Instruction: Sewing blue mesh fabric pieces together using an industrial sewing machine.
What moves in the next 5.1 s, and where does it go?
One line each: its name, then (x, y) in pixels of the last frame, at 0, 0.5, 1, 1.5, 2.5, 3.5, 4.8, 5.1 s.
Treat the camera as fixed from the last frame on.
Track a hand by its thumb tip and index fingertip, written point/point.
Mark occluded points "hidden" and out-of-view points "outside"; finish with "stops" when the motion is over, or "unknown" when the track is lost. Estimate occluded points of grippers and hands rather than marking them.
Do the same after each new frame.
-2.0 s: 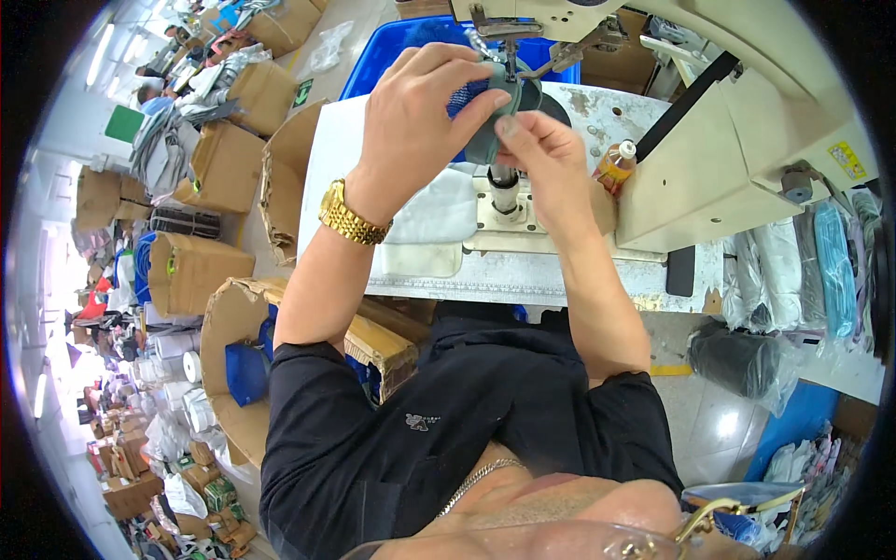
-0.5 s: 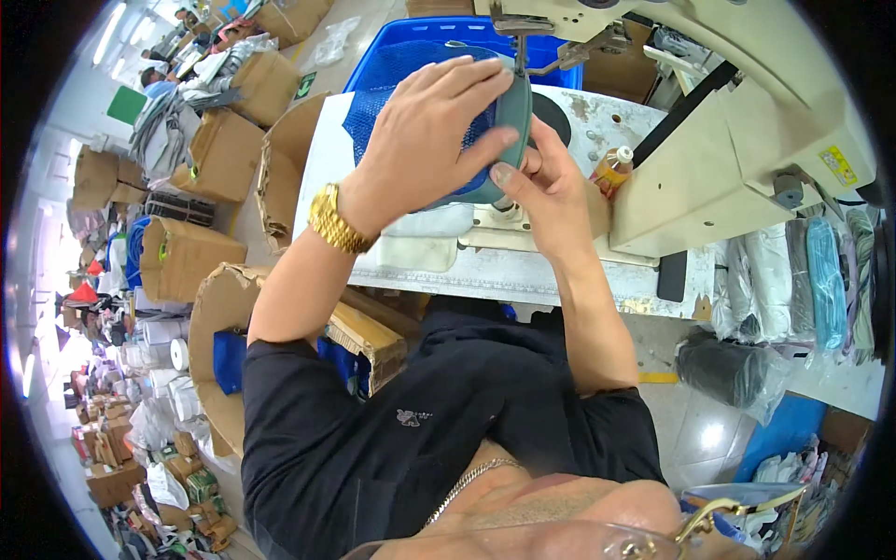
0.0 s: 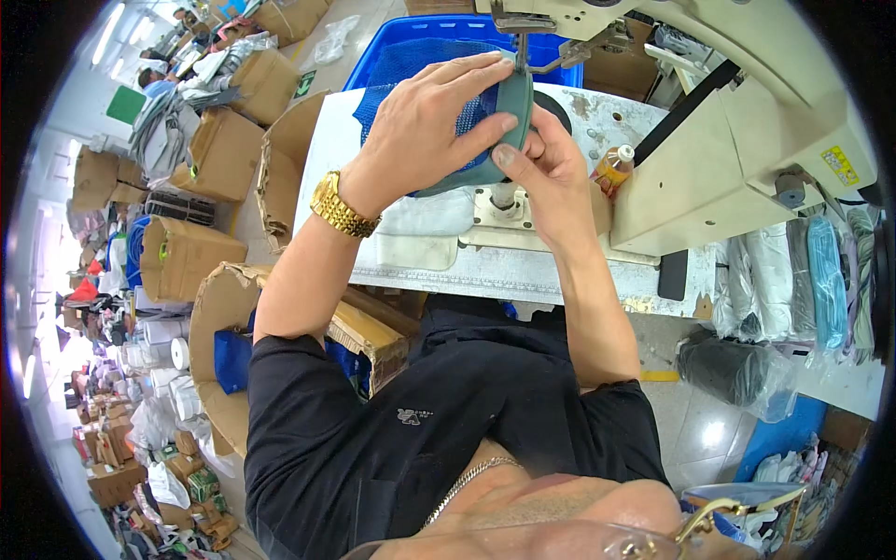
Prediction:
blue mesh piece with gray-green trim: (455, 120) (459, 112) (458, 112) (458, 115) (459, 133) (473, 155) (496, 167) (498, 163)
left hand: (503, 118)/(509, 67) (505, 113)/(511, 66) (494, 110)/(510, 67) (502, 99)/(508, 59) (503, 85)/(506, 59) (503, 71)/(513, 54) (512, 77)/(512, 49) (510, 70)/(515, 50)
right hand: (494, 153)/(505, 102) (504, 137)/(505, 106) (506, 132)/(502, 107) (511, 115)/(506, 103) (509, 104)/(499, 108) (510, 94)/(524, 122) (542, 86)/(534, 92) (545, 83)/(534, 87)

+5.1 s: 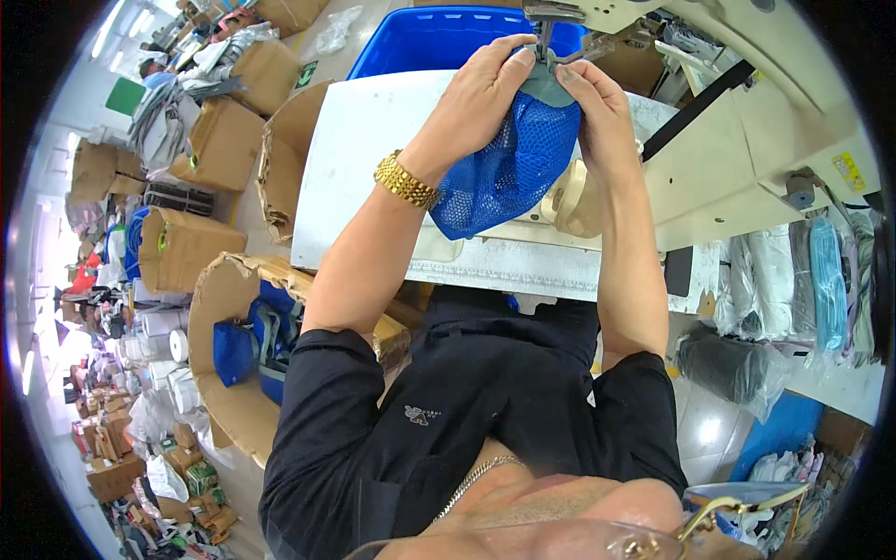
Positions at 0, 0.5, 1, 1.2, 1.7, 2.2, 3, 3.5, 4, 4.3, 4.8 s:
blue mesh piece with gray-green trim: (511, 154) (520, 153) (537, 137) (537, 134) (539, 138) (566, 188) (511, 250) (521, 56) (453, 75) (446, 56) hidden
left hand: (526, 61)/(529, 41) (532, 50)/(540, 40) (548, 53)/(549, 32) (543, 43)/(546, 29) (541, 56)/(524, 28) (539, 145)/(535, 131) (525, 178)/(529, 170) (546, 13)/(563, 5) (425, 15)/(423, 7) (432, 80)/(433, 65) (282, 354)/(284, 355)
right hand: (560, 75)/(549, 79) (615, 95)/(613, 54) unknown

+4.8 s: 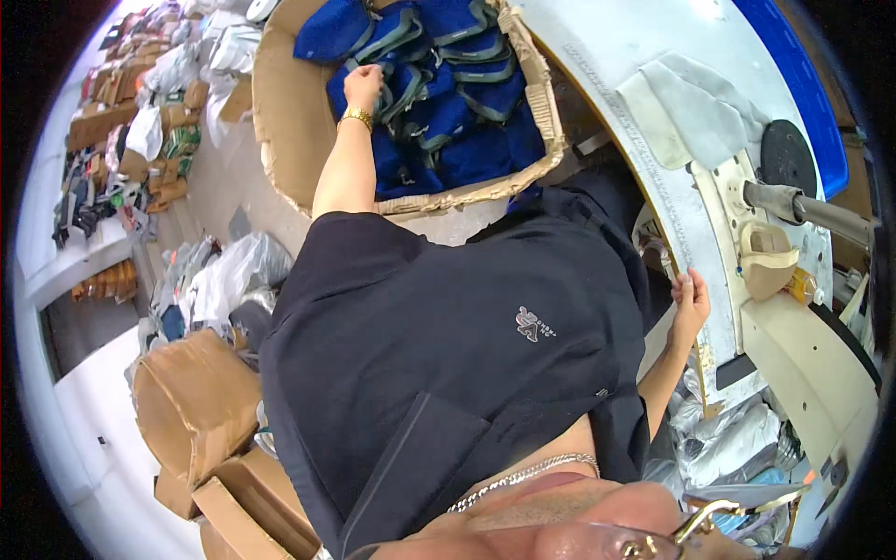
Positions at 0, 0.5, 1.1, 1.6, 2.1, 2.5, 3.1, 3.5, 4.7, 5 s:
blue mesh piece with gray-green trim: hidden hidden (455, 115) outside (751, 198) (701, 249) (764, 268) (820, 223) (846, 243) (847, 248)
left hand: (382, 66)/(382, 68) (451, 164)/(447, 157) (461, 109)/(457, 101) outside (739, 188)/(741, 129) (682, 193)/(677, 187) (826, 254)/(808, 232) unknown
right hand: (687, 279)/(687, 268) (694, 332)/(695, 324) (691, 338)/(691, 330) (691, 237)/(693, 225) (700, 272)/(727, 263) (720, 269)/(723, 264) (827, 267)/(827, 248) unknown

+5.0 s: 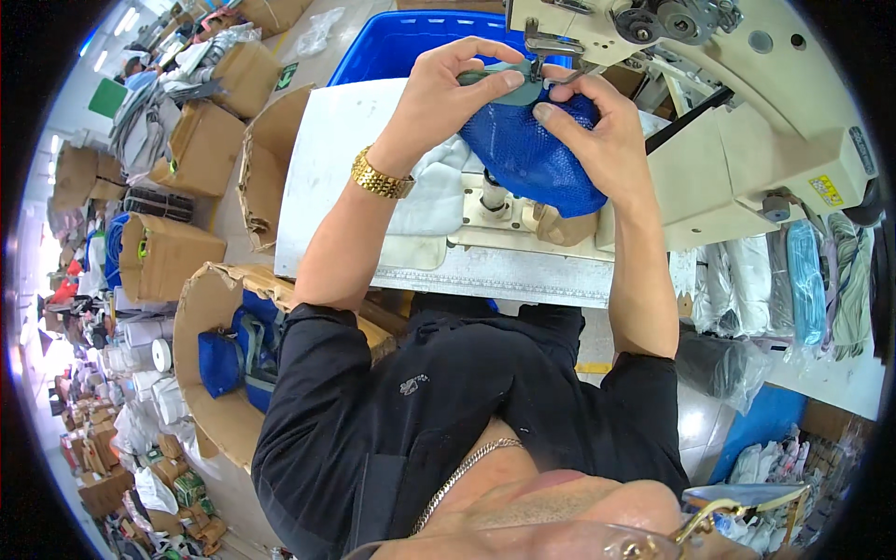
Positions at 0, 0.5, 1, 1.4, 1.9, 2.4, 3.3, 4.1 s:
blue mesh piece with gray-green trim: (529, 140) (531, 134) (530, 133) (529, 131) (533, 121) (532, 113) (547, 110) (544, 100)
left hand: (518, 79)/(519, 62) (515, 74)/(519, 64) (508, 70)/(510, 54) (518, 80)/(509, 73) (514, 82)/(499, 79) (509, 79)/(491, 80) (488, 112)/(509, 102) (494, 110)/(514, 97)
right hand: (542, 114)/(558, 107) (550, 94)/(556, 93) (553, 99)/(555, 92) (560, 93)/(546, 68) (570, 96)/(558, 72) (549, 191)/(547, 166) (568, 171)/(541, 150) (573, 148)/(550, 133)

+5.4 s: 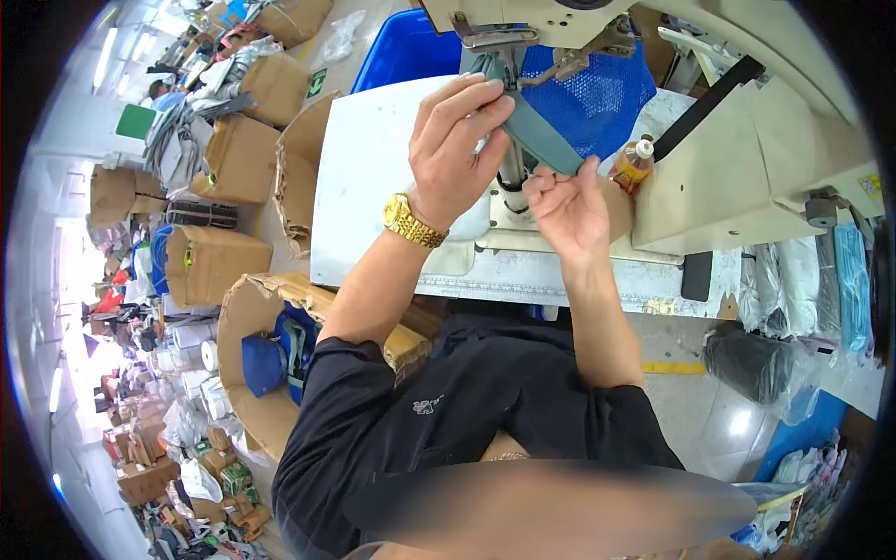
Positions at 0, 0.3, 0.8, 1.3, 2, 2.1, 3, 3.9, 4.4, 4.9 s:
blue mesh piece with gray-green trim: (571, 101) (581, 110) (588, 130) (589, 130) (587, 157) (591, 159) (593, 145) (595, 129) (594, 120) (585, 121)
right hand: (598, 157)/(566, 143) (613, 166)/(583, 146) (593, 213)/(575, 200) (652, 205)/(643, 181) (606, 228)/(620, 191) (611, 224)/(624, 188) (613, 197)/(626, 163) (603, 168)/(618, 142) (602, 150)/(613, 127) (597, 142)/(618, 109)

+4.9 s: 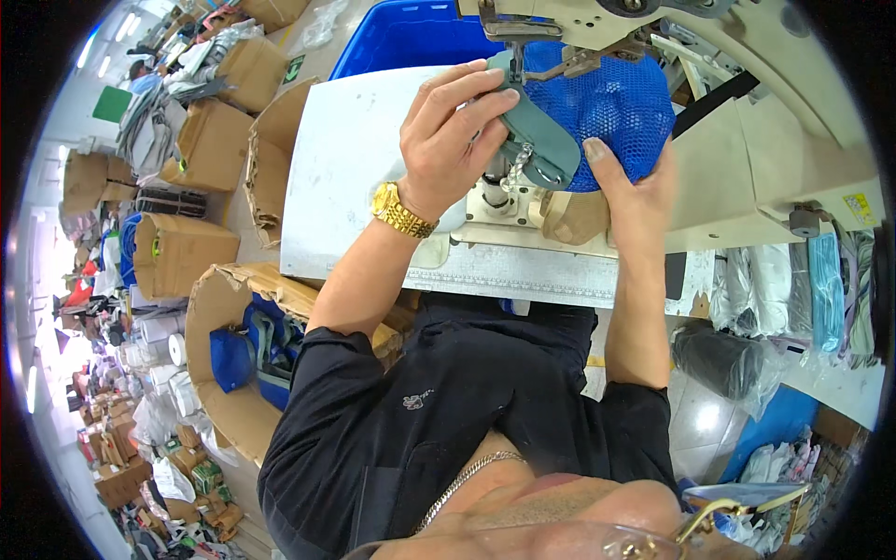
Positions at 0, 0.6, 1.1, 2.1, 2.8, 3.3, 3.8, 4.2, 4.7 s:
blue mesh piece with gray-green trim: (581, 120) (560, 150) (526, 173) (473, 165) (476, 157) (469, 153) (486, 151) (495, 153) (514, 133)
left hand: (497, 108)/(510, 92) (493, 115)/(505, 96) (520, 127)/(490, 96) (478, 117)/(479, 79) (492, 87)/(487, 59) (493, 86)/(491, 52) (491, 75)/(499, 53) (488, 78)/(499, 54) (491, 81)/(482, 70)
right hand: (591, 142)/(614, 111) (574, 157)/(573, 128) (554, 182)/(567, 126) (512, 145)/(540, 85) (520, 116)/(540, 65) (524, 139)/(503, 113) (545, 119)/(519, 99) (533, 163)/(507, 113) (533, 121)/(534, 115)

